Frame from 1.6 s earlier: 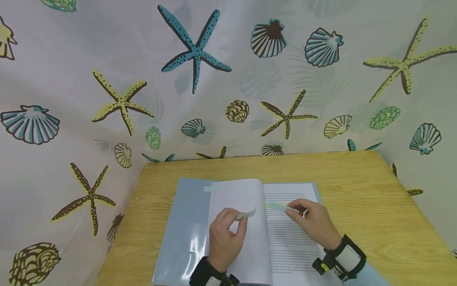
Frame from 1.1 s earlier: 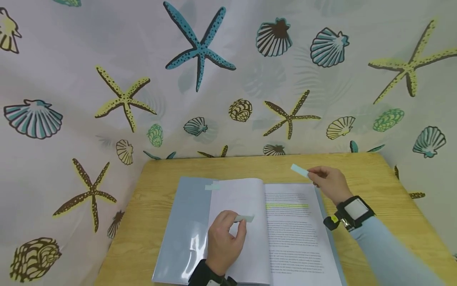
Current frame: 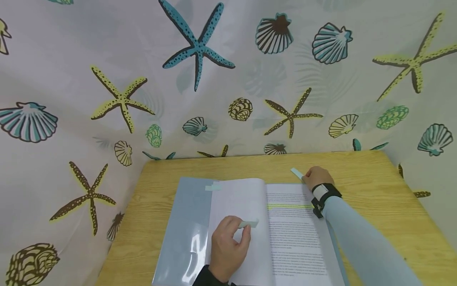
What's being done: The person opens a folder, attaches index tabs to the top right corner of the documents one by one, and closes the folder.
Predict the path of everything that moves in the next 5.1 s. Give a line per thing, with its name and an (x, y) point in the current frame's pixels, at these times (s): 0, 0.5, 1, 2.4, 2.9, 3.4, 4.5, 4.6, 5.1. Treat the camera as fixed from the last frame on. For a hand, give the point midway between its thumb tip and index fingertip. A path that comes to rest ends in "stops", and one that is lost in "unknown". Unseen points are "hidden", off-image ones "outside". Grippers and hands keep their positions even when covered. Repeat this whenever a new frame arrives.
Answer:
single pale blue index tab: (248, 224) (249, 224) (254, 228) (269, 241) (273, 240) (284, 222) (314, 182) (314, 183) (307, 187)
left hand: (248, 223) (247, 223) (254, 227) (270, 231) (270, 235) (271, 218) (294, 240) (294, 240) unknown
right hand: (303, 177) (305, 167) (280, 204) (270, 237) (273, 232) (283, 215) (310, 180) (310, 181) (301, 185)

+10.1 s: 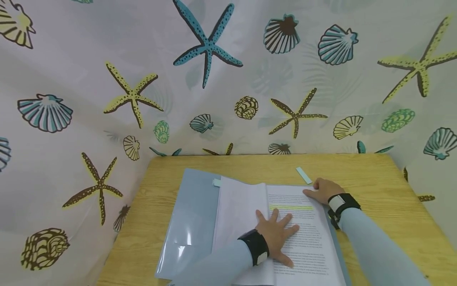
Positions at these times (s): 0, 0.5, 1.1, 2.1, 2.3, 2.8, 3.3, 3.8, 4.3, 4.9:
single pale blue index tab: (311, 188) (316, 189) (315, 189) (319, 188) (326, 193) stops
right hand: (307, 189) (308, 189) (310, 188) (310, 188) (312, 185) (315, 213) (314, 232) (325, 230) (329, 226) (327, 229)

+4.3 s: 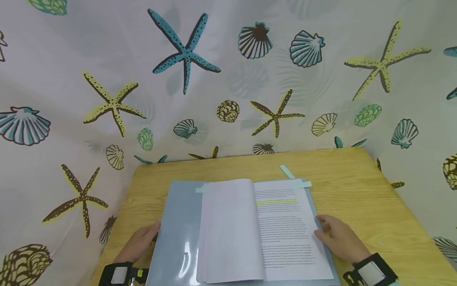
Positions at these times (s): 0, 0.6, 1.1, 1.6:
light blue folder with documents: (241, 231) (242, 231) (254, 228) (263, 231)
left hand: (166, 221) (169, 217) (194, 210) (236, 216)
right hand: (312, 219) (310, 222) (303, 231) (295, 238)

